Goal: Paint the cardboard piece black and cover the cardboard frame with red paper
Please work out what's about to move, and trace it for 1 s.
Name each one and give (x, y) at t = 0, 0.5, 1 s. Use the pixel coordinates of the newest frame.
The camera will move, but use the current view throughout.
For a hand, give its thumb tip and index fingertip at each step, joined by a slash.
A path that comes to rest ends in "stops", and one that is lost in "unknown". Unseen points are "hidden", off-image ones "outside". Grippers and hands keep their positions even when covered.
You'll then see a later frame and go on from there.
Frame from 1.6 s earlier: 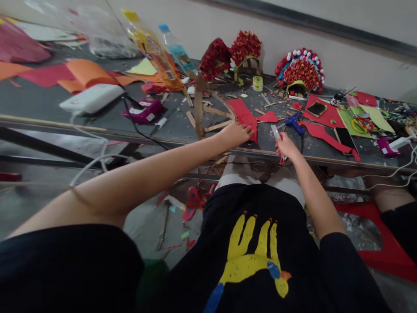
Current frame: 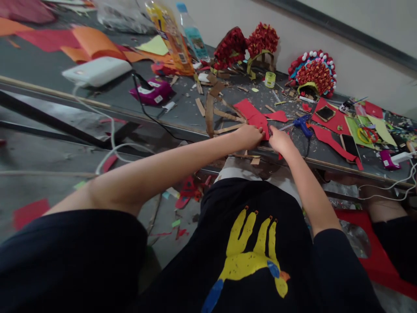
right hand: (271, 136)/(269, 128) (272, 136)/(269, 130) (278, 147)/(272, 137)

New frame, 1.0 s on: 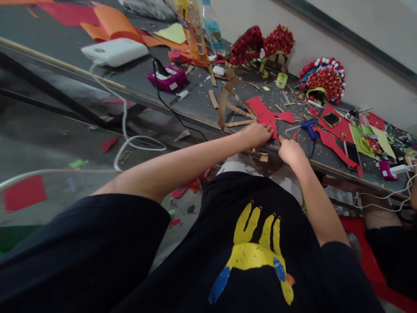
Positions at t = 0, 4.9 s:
red and silver utility knife: (282, 141) (286, 133)
right hand: (284, 147)/(279, 137) (284, 136)/(280, 136)

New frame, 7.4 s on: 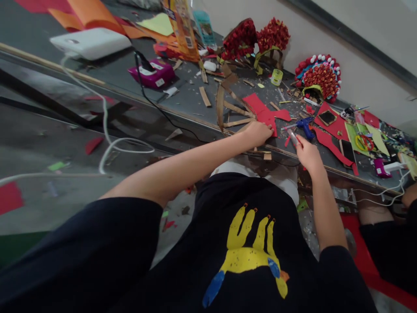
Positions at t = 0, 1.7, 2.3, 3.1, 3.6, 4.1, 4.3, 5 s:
cardboard strip frame with red paper: (258, 111) (247, 102) (244, 82) (268, 110) (277, 95) (260, 114) (266, 113) (268, 120)
red and silver utility knife: (295, 140) (294, 136) (294, 134) (317, 123) (341, 112) (301, 137) (300, 128) (293, 131)
left hand: (268, 136)/(272, 134) (249, 111)/(259, 104) (230, 60)/(235, 37) (228, 80)/(236, 78) (220, 73)/(229, 105) (259, 128)/(255, 126) (262, 124)/(259, 121) (268, 131)/(256, 105)
right hand: (298, 144)/(295, 136) (295, 140)/(293, 137) (295, 141)/(292, 138) (298, 128)/(304, 129) (312, 114)/(320, 112) (289, 142)/(291, 137) (287, 131)/(292, 130) (289, 137)/(292, 132)

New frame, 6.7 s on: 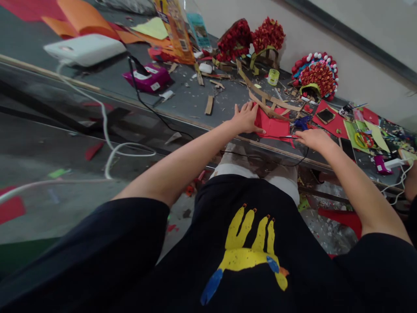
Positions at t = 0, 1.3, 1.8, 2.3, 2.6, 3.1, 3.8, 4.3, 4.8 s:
cardboard strip frame with red paper: (270, 121) (267, 114) (261, 112) (270, 82) (270, 84) (257, 112) (263, 112) stops
red and silver utility knife: (293, 137) (301, 130) (291, 121) (313, 103) (315, 107) (293, 135) (292, 140) (287, 135) (287, 134)
left hand: (267, 132)/(257, 103) (279, 136)/(282, 130) (273, 136)/(277, 128) (255, 66)/(257, 63) (257, 61)/(258, 71) (256, 132)/(263, 131) (276, 135)/(278, 132) (275, 136)/(280, 129) (276, 136)/(282, 128)
right hand: (297, 140)/(298, 138) (299, 134)/(297, 137) (281, 128)/(285, 126) (297, 110)/(301, 112) (301, 112)/(304, 112) (292, 131)/(291, 133) (291, 140)/(291, 135) (285, 137)/(288, 132) (288, 138)/(290, 133)

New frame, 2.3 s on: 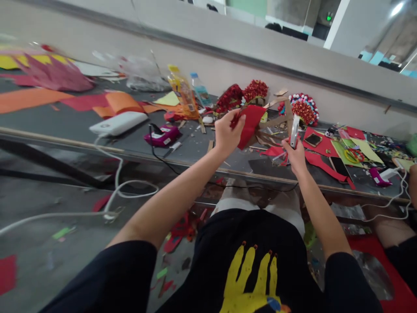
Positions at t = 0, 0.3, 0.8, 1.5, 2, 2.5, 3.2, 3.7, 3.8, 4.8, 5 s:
cardboard strip frame with red paper: (255, 124) (256, 126) (251, 146) (256, 145) (256, 147) (256, 147) (244, 137) (213, 108) (215, 129) (236, 175) (234, 175)
red and silver utility knife: (295, 133) (298, 135) (286, 161) (286, 164) (281, 161) (280, 160) (284, 160) stops
left hand: (242, 116)/(244, 113) (242, 114)/(245, 119) (252, 164)/(258, 161) (270, 163)/(272, 159) (270, 164)/(274, 156) (271, 163)/(276, 156) (253, 153)/(258, 144) (222, 79)/(228, 79) (239, 115)/(241, 116) (247, 161)/(245, 161) (247, 161)/(246, 163)
right hand: (282, 140)/(287, 141) (286, 142)/(290, 141) (284, 157)/(283, 159) (285, 166)/(285, 161) (279, 163)/(282, 158) (281, 164)/(283, 159) (285, 164)/(283, 159) stops

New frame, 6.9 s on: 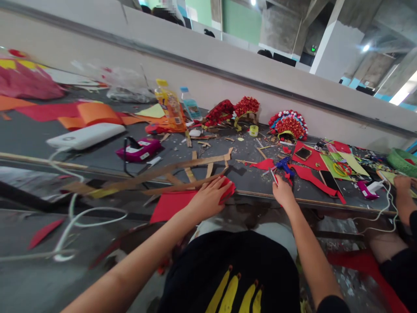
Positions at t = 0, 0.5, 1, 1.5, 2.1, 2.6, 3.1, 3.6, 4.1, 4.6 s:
cardboard strip frame with red paper: (187, 195) (188, 210) (190, 215) (189, 216) (189, 216) (175, 212) (207, 203) (227, 201) (227, 198) (230, 199)
red and silver utility knife: (274, 178) (247, 184) (232, 183) (232, 183) (246, 188) (272, 178) hidden hidden hidden hidden
left hand: (220, 202)/(232, 184) (228, 202)/(228, 188) (232, 203)/(230, 189) (232, 201)/(231, 192) (231, 201)/(231, 192) (219, 204)/(223, 194) (192, 177)/(204, 168) (218, 175)/(233, 168) (217, 176)/(228, 168) (223, 175)/(232, 169)
right hand: (275, 183)/(273, 176) (248, 191)/(245, 182) (239, 185)/(233, 182) (239, 185)/(232, 183) (253, 191)/(245, 187) (272, 181)/(268, 173) unknown

